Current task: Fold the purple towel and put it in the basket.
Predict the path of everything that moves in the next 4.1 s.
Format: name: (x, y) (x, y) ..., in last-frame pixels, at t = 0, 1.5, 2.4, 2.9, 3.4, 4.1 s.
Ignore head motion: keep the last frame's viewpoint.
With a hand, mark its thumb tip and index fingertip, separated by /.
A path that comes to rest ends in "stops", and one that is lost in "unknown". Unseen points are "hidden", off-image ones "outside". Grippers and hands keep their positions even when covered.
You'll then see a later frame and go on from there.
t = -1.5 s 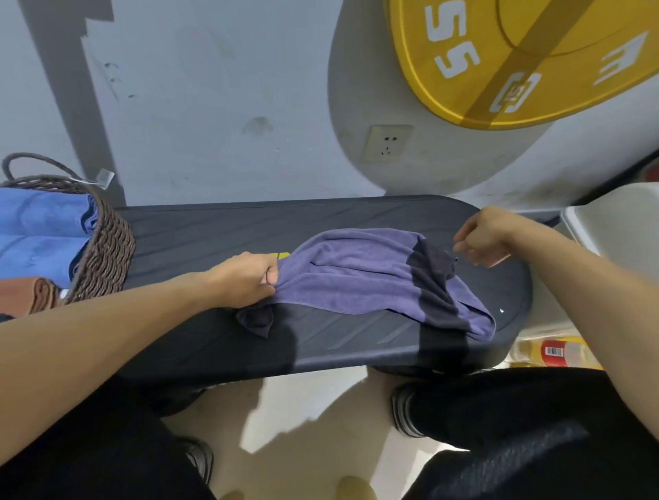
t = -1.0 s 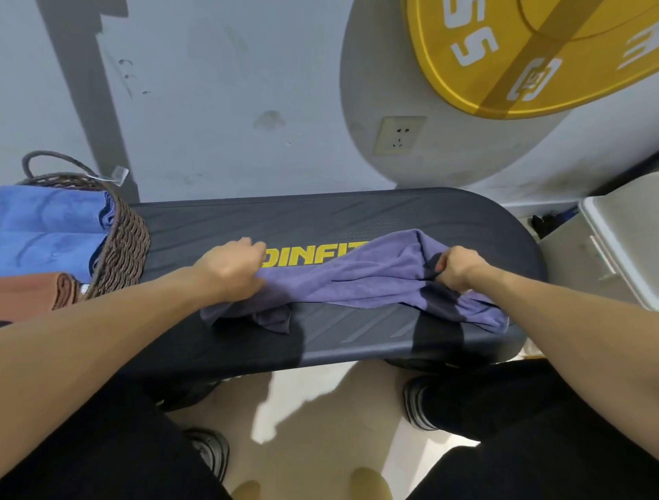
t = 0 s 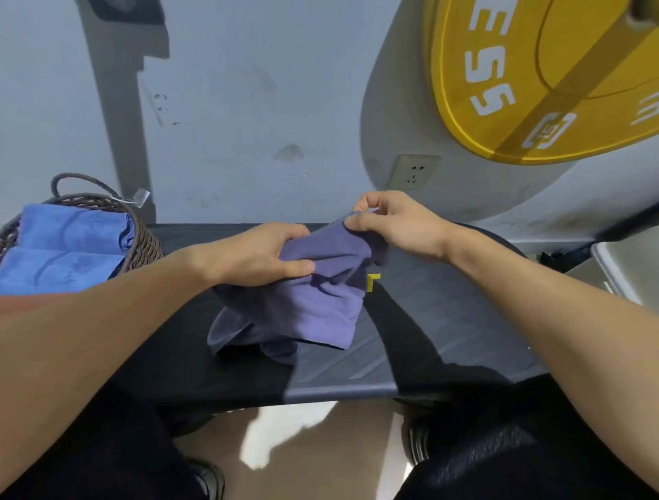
purple towel: (309, 291) (296, 281) (295, 277) (294, 311) (311, 355) (309, 337)
left hand: (317, 267)/(310, 262) (268, 275)/(264, 275) (287, 328)/(291, 332) (302, 365)/(296, 381) (257, 408)/(289, 375) (338, 370)/(311, 359)
right hand: (345, 222)/(356, 226) (332, 264)/(346, 264) (286, 312)/(297, 289) (319, 386)/(318, 381) (422, 480)/(394, 428) (327, 371)/(336, 388)

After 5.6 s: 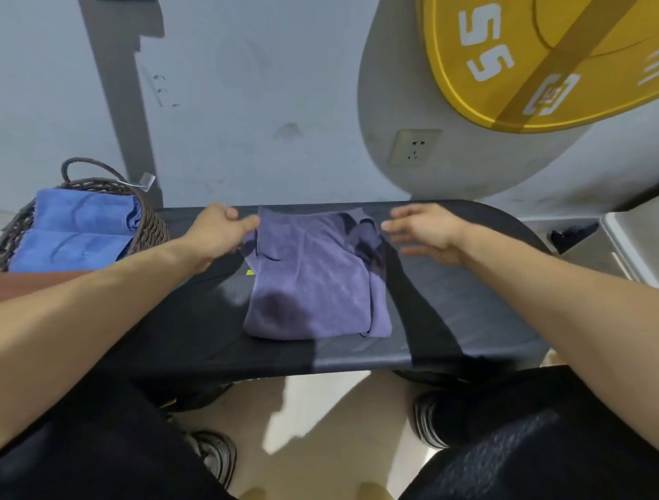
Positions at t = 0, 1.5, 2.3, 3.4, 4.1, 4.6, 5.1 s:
purple towel: (317, 276) (323, 309) (295, 311) (252, 301) (265, 300) stops
left hand: (257, 217)/(244, 230) (255, 375)/(243, 385) (234, 393)/(223, 401) (169, 368)/(159, 387) (208, 295)/(202, 287) (211, 270)/(207, 238) (209, 271)/(221, 228)
right hand: (381, 230)/(382, 224) (315, 264)/(313, 265) (244, 251)/(247, 240) (203, 229)/(226, 229) (328, 225)/(334, 217) (317, 242)/(322, 231) (334, 224)/(335, 223)

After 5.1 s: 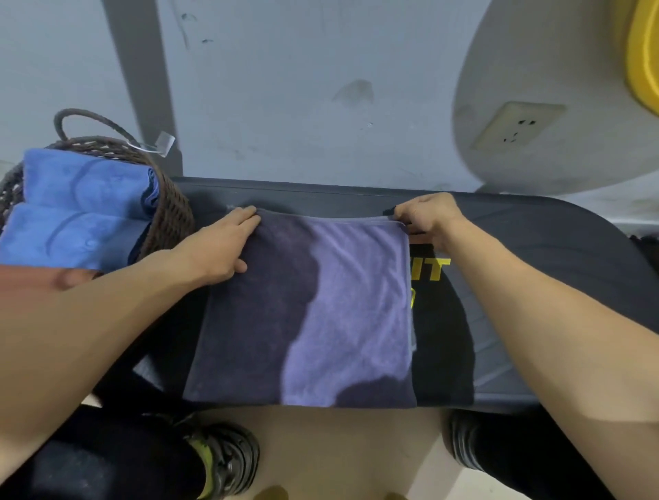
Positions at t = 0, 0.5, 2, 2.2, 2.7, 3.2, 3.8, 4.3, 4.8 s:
purple towel: (309, 307) (307, 305) (309, 316) (308, 319) (303, 316) (293, 327) (347, 309) (394, 210) (391, 255)
left hand: (239, 264)/(255, 211) (260, 258)/(249, 209) (290, 381)/(290, 318) (282, 389)/(281, 322) (311, 398)/(313, 379) (306, 381)/(274, 385) (221, 263)/(191, 290) (180, 135)/(204, 177) (206, 137)/(227, 160)
right hand: (394, 219)/(395, 217) (388, 220)/(398, 227) (411, 376)/(425, 384) (409, 392)/(420, 406) (341, 433)/(347, 383) (364, 358)/(375, 356) (507, 264)/(514, 283) (650, 152)/(618, 193) outside/(641, 175)

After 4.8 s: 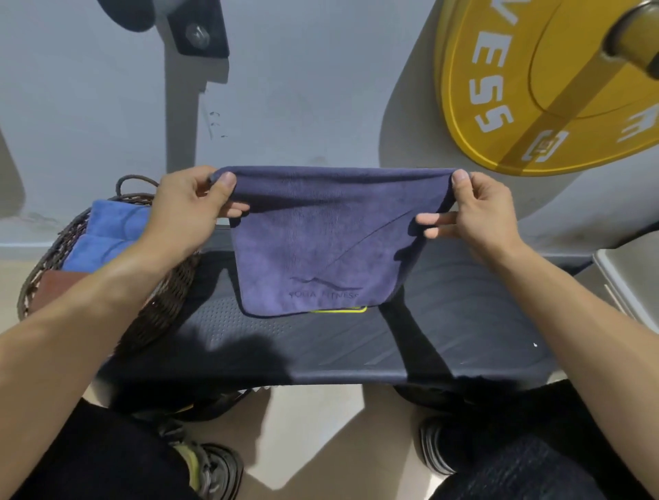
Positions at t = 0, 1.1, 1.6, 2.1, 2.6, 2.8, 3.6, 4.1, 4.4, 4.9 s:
purple towel: (327, 235) (324, 339) (324, 323) (322, 318) (322, 321) (320, 321) (313, 318) (293, 315) (279, 316) (276, 317)
left hand: (229, 174)/(238, 186) (241, 333)/(219, 348) (250, 298)/(244, 308) (245, 290)/(242, 297) (281, 318)/(281, 296) (318, 344)/(324, 312) (330, 284)/(332, 302) (277, 308)/(287, 305) (255, 308)/(253, 300) (263, 318)/(247, 324)
right hand: (458, 170)/(443, 187) (410, 331)/(401, 350) (399, 324)/(400, 328) (399, 310)/(403, 314) (387, 344)/(408, 355) (387, 351)/(402, 353) (332, 317)/(342, 302) (324, 330)/(318, 313) (300, 337)/(294, 317) (294, 340)/(290, 325)

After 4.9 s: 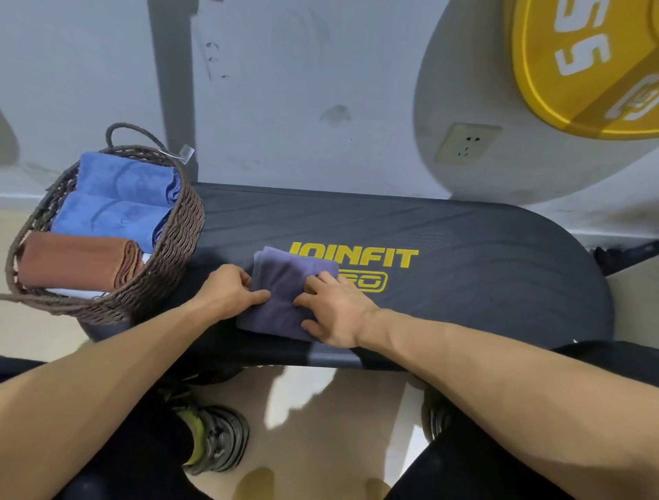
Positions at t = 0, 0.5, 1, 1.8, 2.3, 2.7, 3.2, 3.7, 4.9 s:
purple towel: (283, 294) (295, 297) (350, 345) (347, 321) (347, 329) (346, 330) (347, 323) (346, 319) (180, 194)
left hand: (269, 293)/(251, 298) (275, 299)/(258, 289) (354, 317)/(343, 303) (330, 362)/(338, 335) (327, 330)/(336, 331) (319, 317)/(310, 319) (324, 298)/(300, 295) (337, 292)/(319, 307) (144, 127)/(145, 164)
right hand: (301, 321)/(297, 303) (337, 304)/(335, 277) (360, 335)/(377, 299) (371, 386)/(362, 327) (378, 335)/(378, 331) (370, 320)/(387, 327) (372, 312)/(391, 325) (372, 308)/(390, 318) (200, 189)/(215, 211)

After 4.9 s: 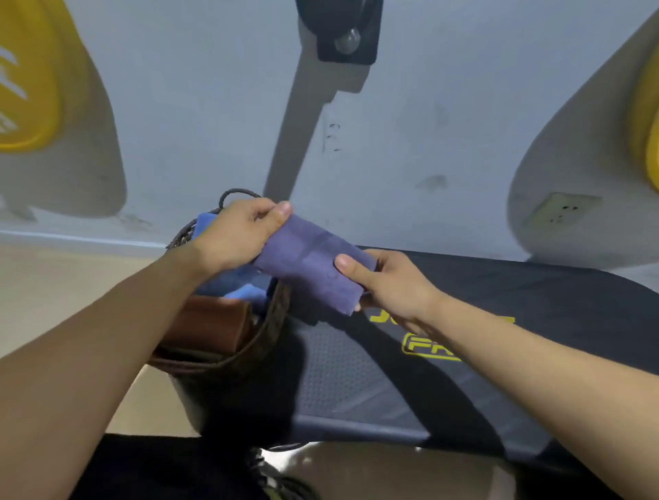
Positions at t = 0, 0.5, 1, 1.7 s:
purple towel: (312, 263) (233, 225) (227, 230) (243, 229)
left hand: (289, 202)/(278, 233) (197, 211)/(193, 222) (201, 220)/(191, 228) (230, 220)/(222, 199)
right hand: (338, 260)/(339, 279) (264, 217)/(278, 217) (242, 236)/(254, 230) (262, 246)/(260, 237)

